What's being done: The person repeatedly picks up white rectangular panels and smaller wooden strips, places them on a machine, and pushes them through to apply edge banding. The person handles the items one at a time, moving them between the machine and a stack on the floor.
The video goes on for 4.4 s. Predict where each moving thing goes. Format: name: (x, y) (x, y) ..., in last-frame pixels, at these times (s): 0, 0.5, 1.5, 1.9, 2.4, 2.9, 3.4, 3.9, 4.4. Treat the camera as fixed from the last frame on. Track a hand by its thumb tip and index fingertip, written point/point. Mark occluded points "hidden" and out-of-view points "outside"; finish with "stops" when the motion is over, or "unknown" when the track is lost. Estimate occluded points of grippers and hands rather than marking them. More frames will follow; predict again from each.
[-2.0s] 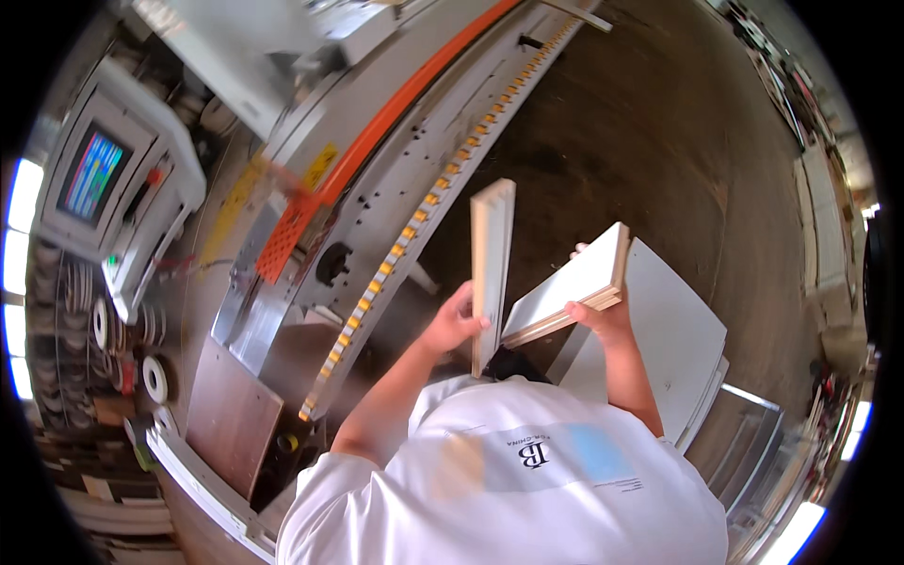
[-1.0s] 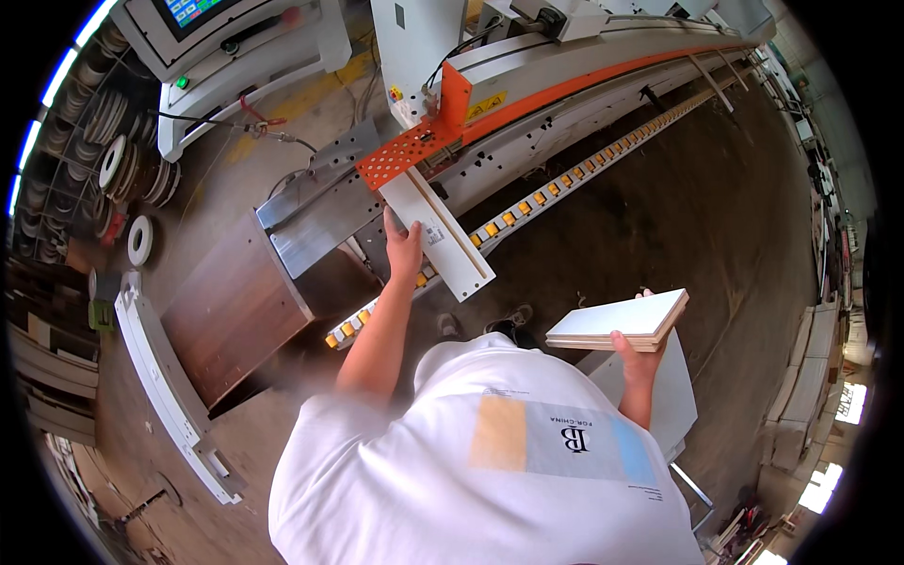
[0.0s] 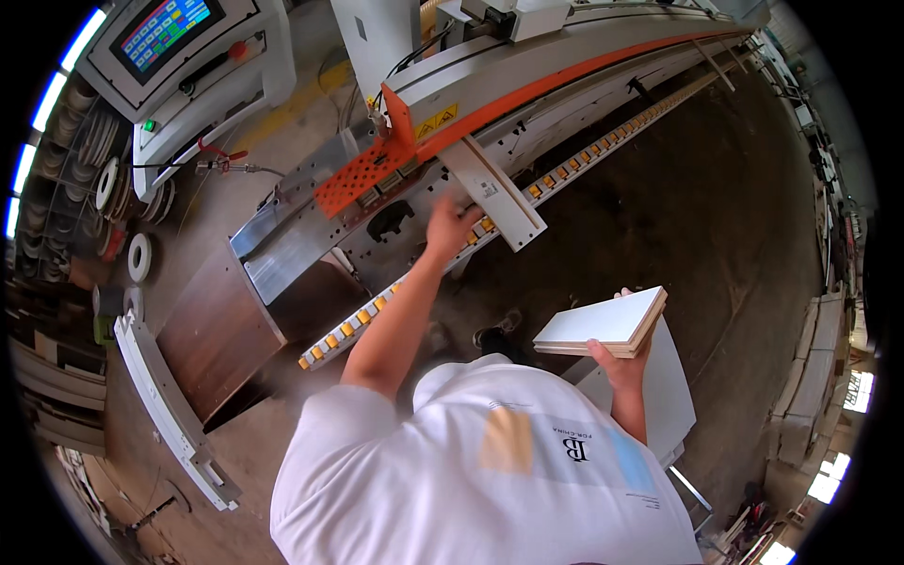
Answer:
narrow white grooved strip: (603, 319) (482, 398) (413, 267) (405, 252) (423, 237) (477, 204) (498, 208) stops
narrow white grooved strip: (599, 347) (594, 315) (611, 329) (610, 329) (608, 326) (611, 323) (601, 288) (449, 250) (411, 246)
left hand: (483, 219)/(468, 191) (526, 354)/(541, 302) (413, 250)/(416, 245) (388, 242)/(377, 235) (404, 229)/(376, 214) (458, 192)/(435, 177) (552, 339)/(555, 310) (435, 257)/(437, 254) (390, 238)/(367, 228)
right hand: (594, 344)/(642, 296) (565, 340)/(604, 261) (598, 350)/(649, 302) (596, 345)/(644, 295) (599, 333)/(643, 285) (604, 333)/(649, 285) (571, 303)/(626, 262) (548, 313)/(585, 276) (558, 330)/(578, 308)

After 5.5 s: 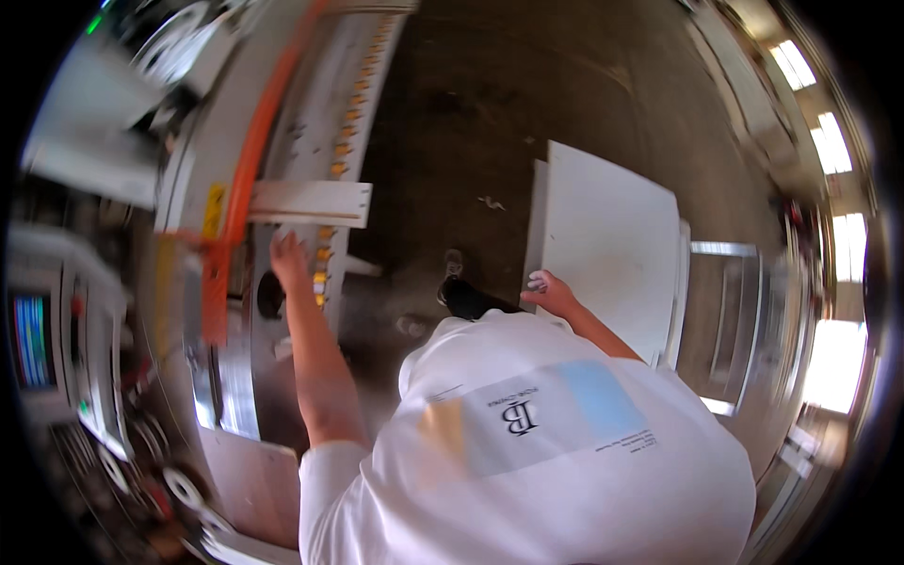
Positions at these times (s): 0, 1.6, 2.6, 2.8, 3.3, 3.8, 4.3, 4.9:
air blow gun with hose: (141, 391) (141, 391) (433, 342) (464, 331) (493, 408) (421, 385) (274, 400) (137, 395)
left hand: (295, 236)/(281, 232) (165, 364)/(160, 364) (428, 355)/(421, 343) (453, 344)/(448, 332) (485, 417)/(482, 406) (422, 397)/(413, 385) (327, 442)/(323, 432) (140, 384)/(140, 392)
right hand: (523, 297)/(533, 278) (524, 384)/(529, 380) (530, 435)/(532, 430) (519, 466)/(516, 466) (534, 448)/(532, 446) (545, 435)/(539, 433) (565, 358)/(551, 357) (534, 405)/(536, 398)

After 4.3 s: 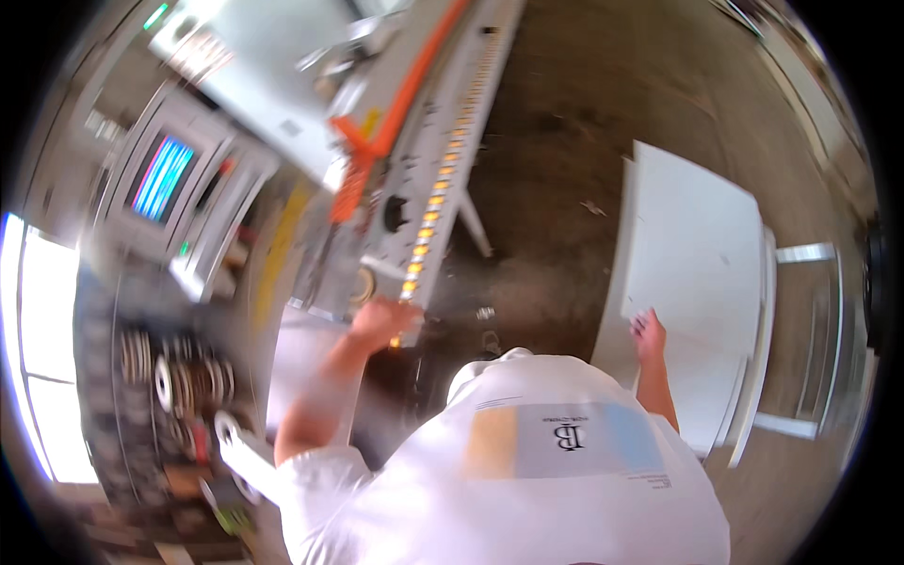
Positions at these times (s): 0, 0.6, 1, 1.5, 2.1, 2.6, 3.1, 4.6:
air blow gun with hose: (373, 282) (238, 262) hidden hidden hidden hidden hidden (244, 251)
large white panel: (692, 268) (692, 268) (692, 268) (692, 268) (685, 259) (671, 266) (649, 279) (484, 343)
left hand: (407, 323)/(406, 315) (247, 255)/(242, 267) (278, 242)/(284, 247) (571, 261)/(570, 271) (614, 280)/(611, 293) (579, 294)/(573, 302) (532, 278)/(524, 280) (335, 405)/(328, 407)
right hand: (649, 309)/(636, 312) (617, 368)/(620, 364) (620, 373)/(617, 376) (634, 396)/(628, 398) (593, 444)/(586, 447) (615, 417)/(611, 421) (715, 367)/(713, 382) (650, 443)/(638, 435)

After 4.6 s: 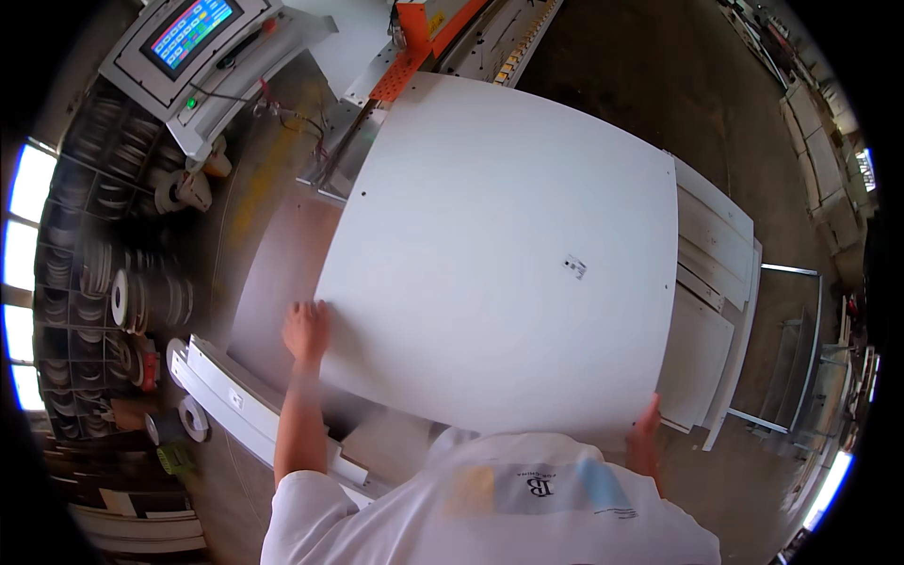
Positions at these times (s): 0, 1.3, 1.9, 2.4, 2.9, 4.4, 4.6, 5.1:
large white panel: (508, 254) (487, 222) (504, 177) (517, 146) (593, 19) stops
white grooved panel: (695, 360) (695, 360) (695, 360) (695, 360) (695, 360) (669, 343) (657, 327) (601, 306)
left hand: (322, 305)/(312, 308) (393, 269)/(380, 246) (426, 199)/(411, 180) (447, 156)/(436, 139) (514, 197)/(515, 192) (593, 330)/(592, 343) (575, 306)/(573, 313) (538, 289)/(535, 294)
right hand: (654, 396)/(641, 388) (601, 349)/(603, 349) (622, 281)/(622, 281) (636, 240)/(634, 246) (607, 347)/(600, 357) (604, 344)/(592, 345) (605, 348)/(600, 353) (634, 399)/(624, 417)

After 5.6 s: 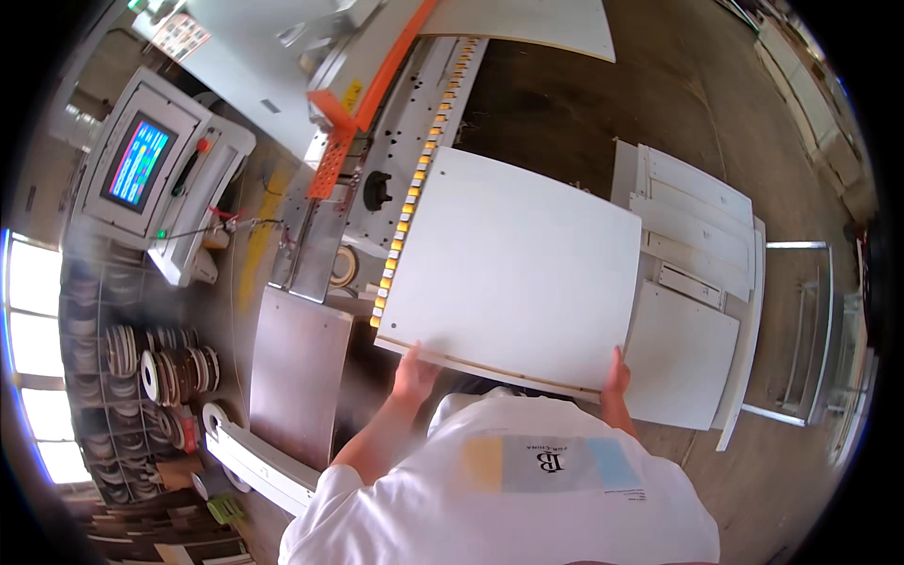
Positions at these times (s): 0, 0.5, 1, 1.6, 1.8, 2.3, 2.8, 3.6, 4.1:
white grooved panel: (516, 268) (423, 254) (417, 230) (462, 161) stops
white panel with drilled holes: (681, 356) (681, 356) (681, 356) (681, 356) (681, 356) (657, 360) (660, 366) (581, 361) (551, 305)
left hand: (417, 341)/(429, 337) (437, 347)/(454, 346) (426, 314)/(445, 314) (449, 275)/(465, 283) (487, 338)/(489, 350) (489, 376)/(484, 379) (541, 363)/(533, 369) (487, 324)/(480, 336) (426, 319)/(423, 313)
right hand: (616, 348)/(605, 363) (508, 338)/(520, 339) (492, 306)/(507, 309) (569, 350)/(565, 360) (589, 398)/(585, 405) (608, 404)/(602, 416) (593, 401)/(586, 408) (636, 436)/(633, 447) (638, 398)/(624, 406)

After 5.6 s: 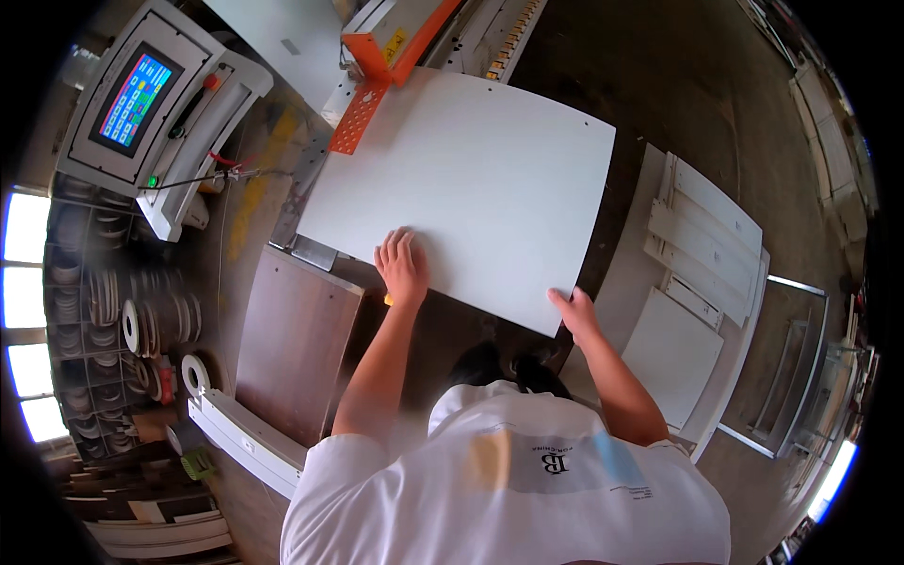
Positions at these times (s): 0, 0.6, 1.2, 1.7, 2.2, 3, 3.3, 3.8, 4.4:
white panel with drilled holes: (463, 191) outside stops
white grooved panel: (670, 356) (670, 356) (658, 363) (657, 370) (671, 384) (600, 343) (571, 287) (473, 241) (444, 212)
left hand: (418, 250)/(409, 233) (504, 369)/(505, 363) (480, 362)/(477, 357) (513, 369)/(507, 367) (562, 360)/(554, 368) (496, 314)/(484, 319) (440, 302)/(428, 298) (359, 305)/(353, 306) (441, 309)/(459, 319)
right hand: (550, 293)/(555, 296) (574, 353)/(565, 357) (594, 402)/(585, 409) (592, 412)/(581, 412) (574, 396)/(559, 397) (615, 420)/(606, 432) (622, 375)/(607, 390) (559, 318)/(557, 325) (513, 310)/(527, 314)

